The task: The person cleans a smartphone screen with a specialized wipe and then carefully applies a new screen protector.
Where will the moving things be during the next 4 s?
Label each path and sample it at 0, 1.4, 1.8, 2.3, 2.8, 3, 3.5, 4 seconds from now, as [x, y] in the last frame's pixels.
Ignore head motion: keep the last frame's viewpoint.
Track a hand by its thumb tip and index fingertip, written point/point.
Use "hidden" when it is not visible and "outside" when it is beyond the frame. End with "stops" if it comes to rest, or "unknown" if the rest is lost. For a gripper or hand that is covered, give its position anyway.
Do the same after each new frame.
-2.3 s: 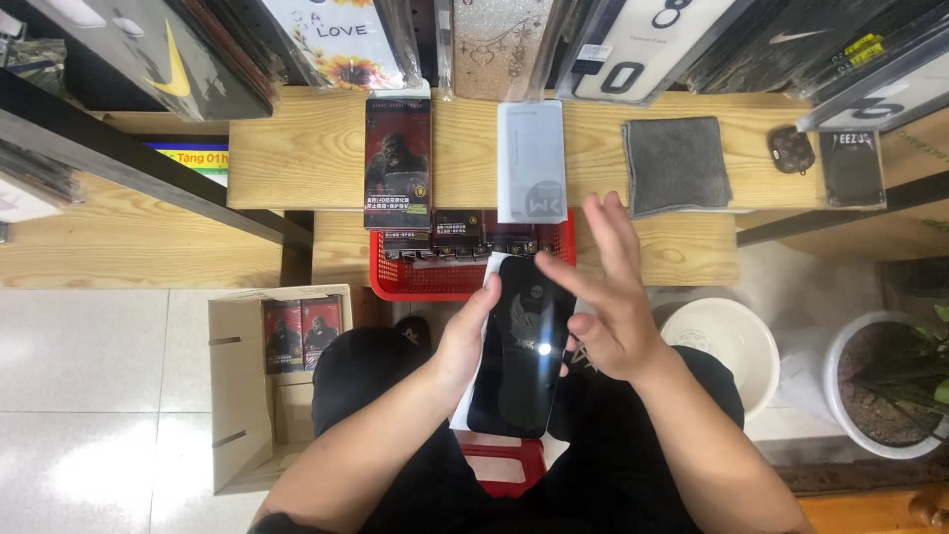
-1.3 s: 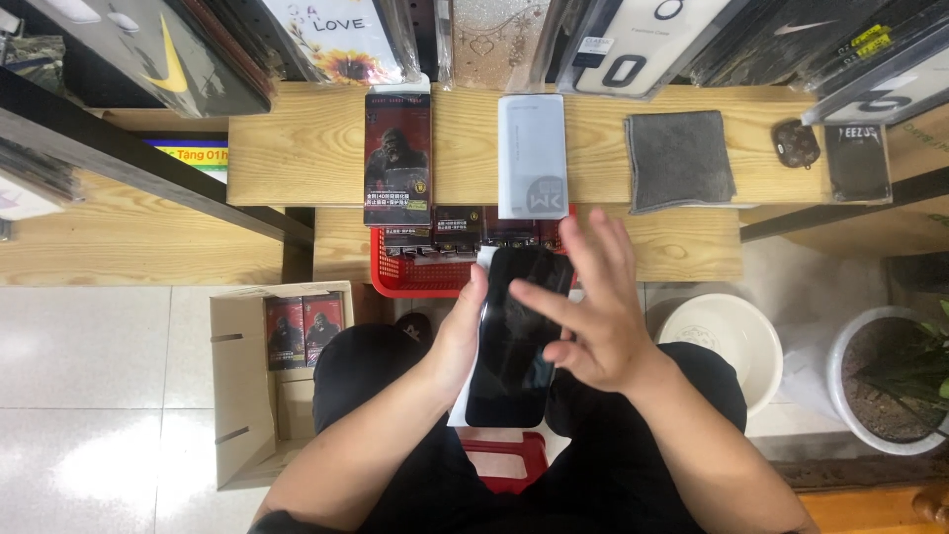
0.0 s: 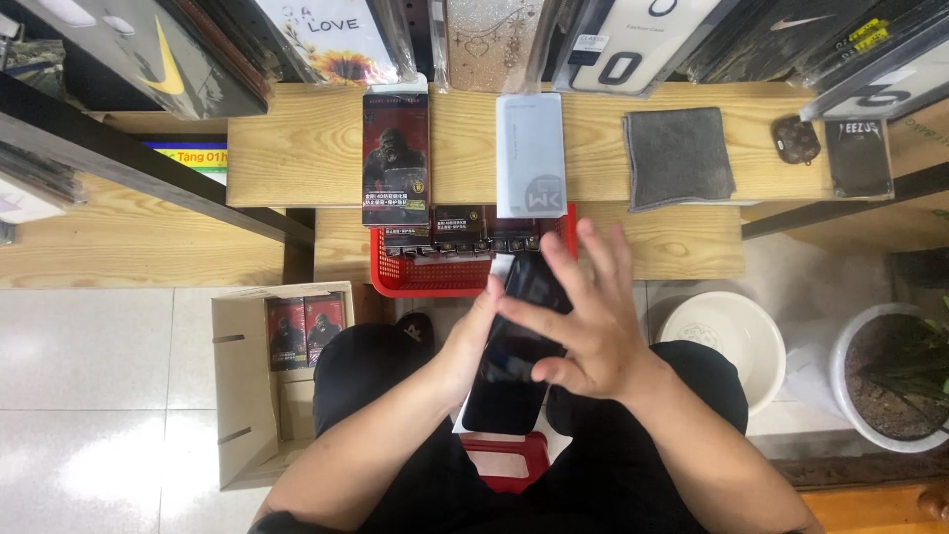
black glass screen protector: [513, 353] [512, 307] [520, 344] [530, 346] [521, 331] [522, 330] [489, 297] [451, 276]
white paper sleeve: [477, 349] [466, 340] [487, 343] [496, 340] [475, 336] [473, 339] [452, 317] [462, 333]
left hand: [496, 276]/[564, 281] [464, 255]/[525, 250] [503, 281]/[545, 270] [518, 305]/[569, 300] [486, 258]/[563, 270] [484, 263]/[553, 277] [442, 242]/[502, 241] [385, 227]/[466, 209]
right hand: [540, 379]/[501, 301] [514, 391]/[471, 323] [549, 359]/[512, 282] [564, 340]/[544, 256] [575, 312]/[566, 226] [577, 320]/[569, 225] [571, 364]/[526, 267] [555, 383]/[496, 297]

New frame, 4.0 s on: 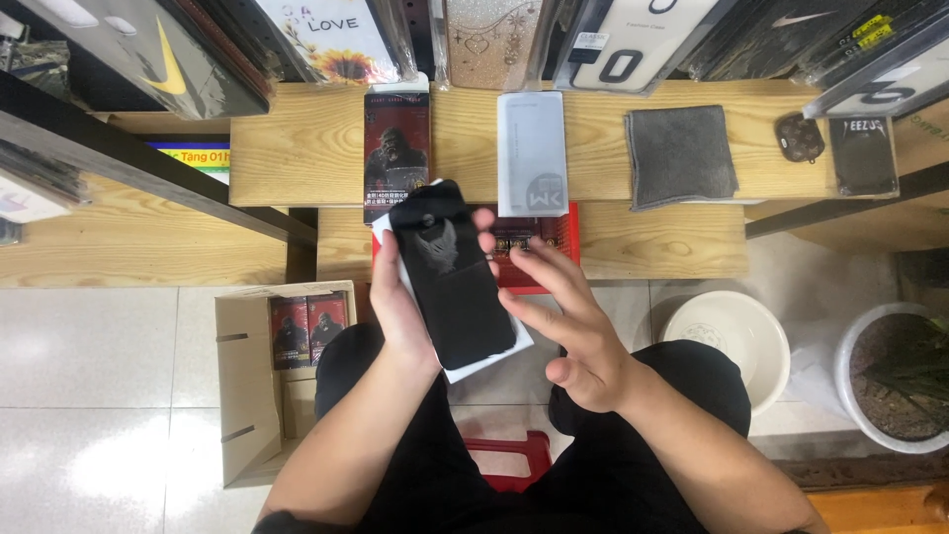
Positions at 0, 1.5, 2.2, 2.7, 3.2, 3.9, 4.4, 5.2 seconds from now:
black glass screen protector: [452, 276] [461, 274] [462, 274] [482, 292] [524, 329] [540, 310] [602, 293] [590, 304]
white paper sleeve: [463, 334] [458, 327] [460, 328] [462, 317] [497, 329] [515, 308] [488, 298] [497, 299]
left hand: [386, 227]/[467, 209] [379, 232]/[429, 197] [384, 229]/[436, 202] [440, 234]/[460, 211] [522, 295]/[527, 224] [571, 346]/[531, 239] [494, 238]/[499, 227] [507, 254]/[518, 268]
right hand: [556, 384]/[497, 297] [546, 414]/[507, 334] [547, 415]/[514, 331] [543, 433]/[493, 370] [559, 376]/[521, 307] [548, 316]/[538, 235] [683, 246]/[561, 246] [661, 282]/[546, 278]

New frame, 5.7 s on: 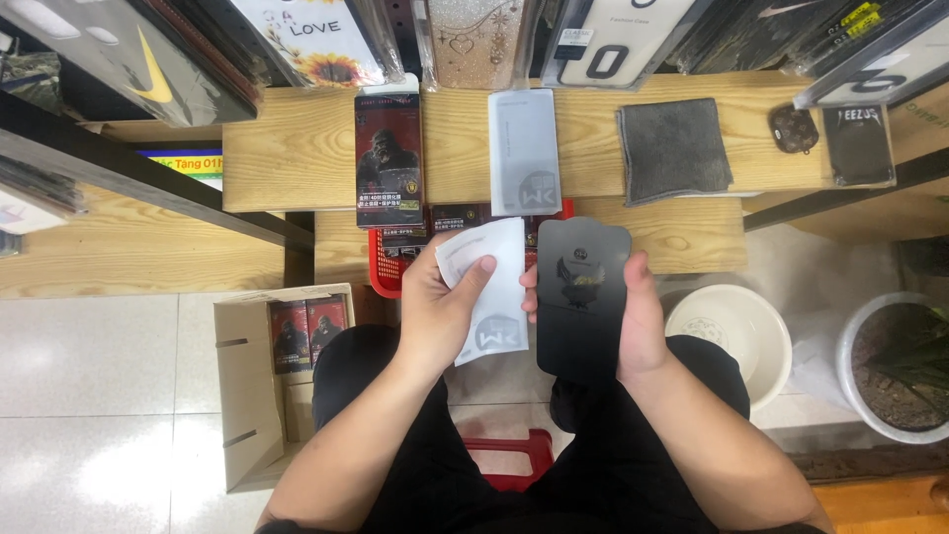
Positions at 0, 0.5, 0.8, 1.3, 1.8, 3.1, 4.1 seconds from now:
black glass screen protector: [581, 300] [585, 300] [584, 299] [579, 301] [577, 302] [602, 302] [605, 301]
white paper sleeve: [489, 294] [493, 290] [498, 295] [496, 301] [496, 308] [516, 294] [519, 297]
left hand: [502, 263]/[502, 249] [500, 260]/[495, 248] [513, 261]/[509, 258] [509, 253]/[514, 264] [505, 259]/[508, 279] [519, 288]/[520, 292] [515, 294]/[521, 296]
right hand: [653, 248]/[532, 274] [660, 241]/[535, 274] [657, 232]/[534, 275] [652, 243]/[529, 277] [648, 274]/[531, 282] [657, 336]/[609, 227] [668, 320]/[614, 224]

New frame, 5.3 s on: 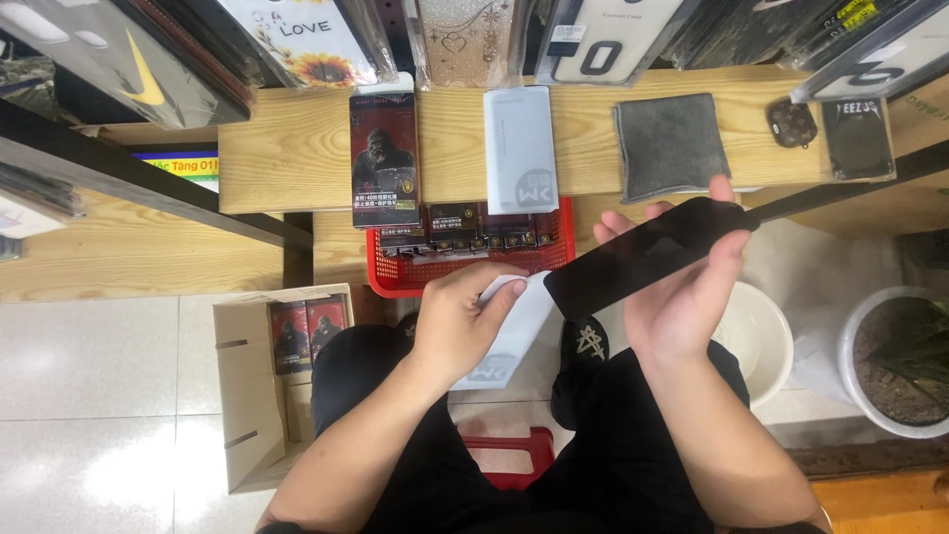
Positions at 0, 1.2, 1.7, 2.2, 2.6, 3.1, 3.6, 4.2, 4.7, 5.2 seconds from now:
black glass screen protector: [649, 255] [621, 256] [621, 256] [622, 257] [614, 256] [550, 261] hidden hidden hidden hidden
white paper sleeve: [507, 329] [509, 296] [509, 298] [511, 299] [517, 301] [512, 327] [511, 330] [527, 326] [525, 334] [520, 338]
left hand: [520, 280]/[526, 273] [515, 287]/[525, 282] [516, 289]/[526, 282] [518, 288]/[529, 287] [524, 292]/[534, 286] [520, 286]/[533, 282] [500, 262]/[518, 262] [545, 297]/[539, 284] stops
right hand: [749, 237]/[715, 181] [712, 224]/[676, 204] [705, 225]/[677, 205] [698, 224]/[679, 206] [647, 236]/[686, 210] [541, 284]/[574, 220] [522, 299]/[525, 251] [545, 287]/[546, 254] [547, 290]/[546, 269] [542, 292]/[537, 269]

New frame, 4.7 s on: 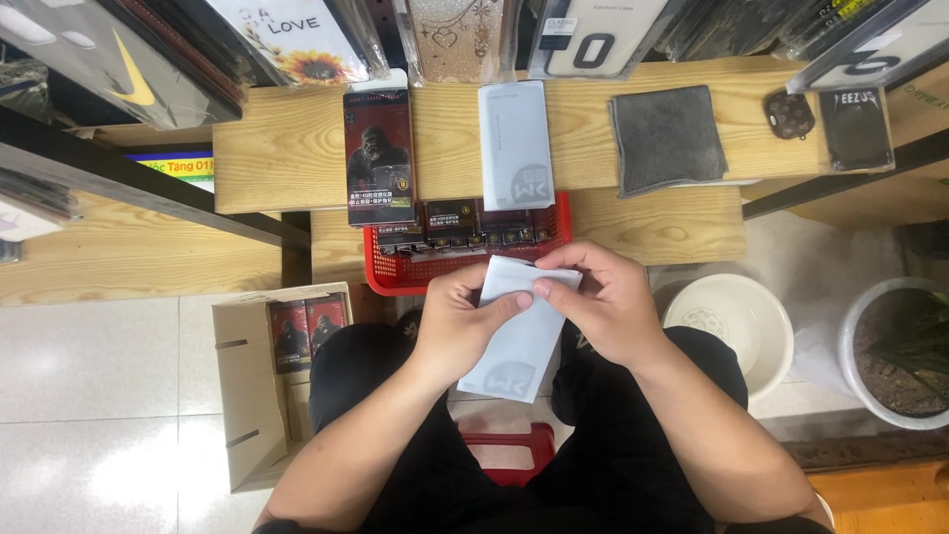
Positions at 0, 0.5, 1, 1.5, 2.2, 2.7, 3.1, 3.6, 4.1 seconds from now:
white paper sleeve: [519, 329] [514, 333] [510, 323] [476, 287] [535, 310] [429, 206] [376, 161] [380, 162] [372, 166]
left hand: [536, 291]/[531, 280] [535, 294]/[531, 279] [520, 282]/[512, 266] [390, 219]/[430, 217] [531, 291]/[517, 303] [439, 219]/[407, 182] [368, 169]/[331, 137] [370, 168]/[336, 149] [515, 212]/[506, 245]
right hand: [542, 285]/[541, 264] [537, 287]/[532, 264] [530, 290]/[536, 244] [477, 360]/[488, 381] [583, 247]/[566, 266] [589, 230]/[571, 230] [527, 283]/[519, 279] [517, 301]/[507, 295] [508, 305]/[499, 298]

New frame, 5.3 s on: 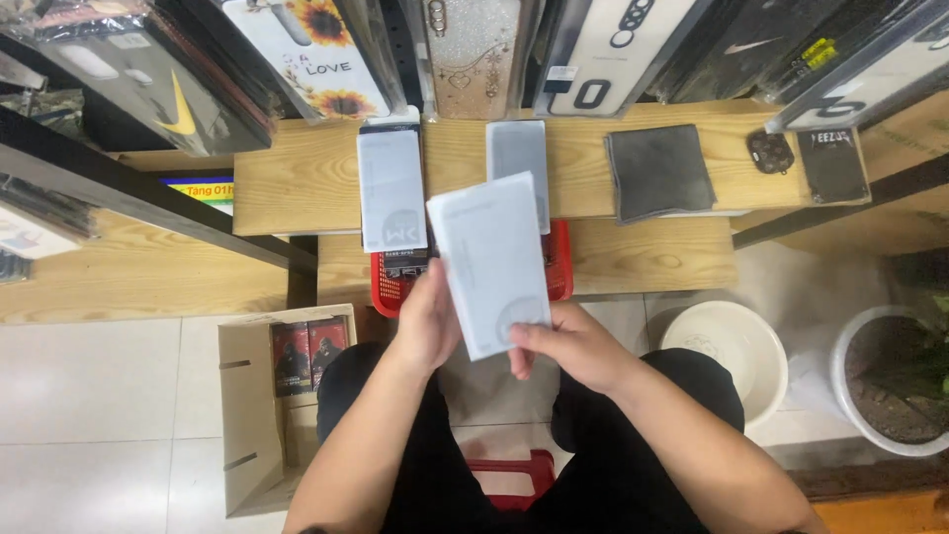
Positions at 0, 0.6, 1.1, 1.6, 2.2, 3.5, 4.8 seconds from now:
white paper sleeve: [491, 266] [501, 329] [489, 323] [490, 331] [492, 321] [565, 395] [560, 411]
left hand: [446, 261]/[510, 245] [448, 298]/[558, 321] [418, 290]/[550, 310] [421, 280]/[546, 274] [438, 281]/[552, 301] [535, 350]/[621, 399] [537, 334]/[626, 396]
right hand: [504, 326]/[509, 365] [504, 419]/[518, 411] [497, 409]/[506, 409] [548, 466]/[511, 430] [498, 375]/[501, 387] [659, 318]/[562, 274] [686, 224]/[605, 215]

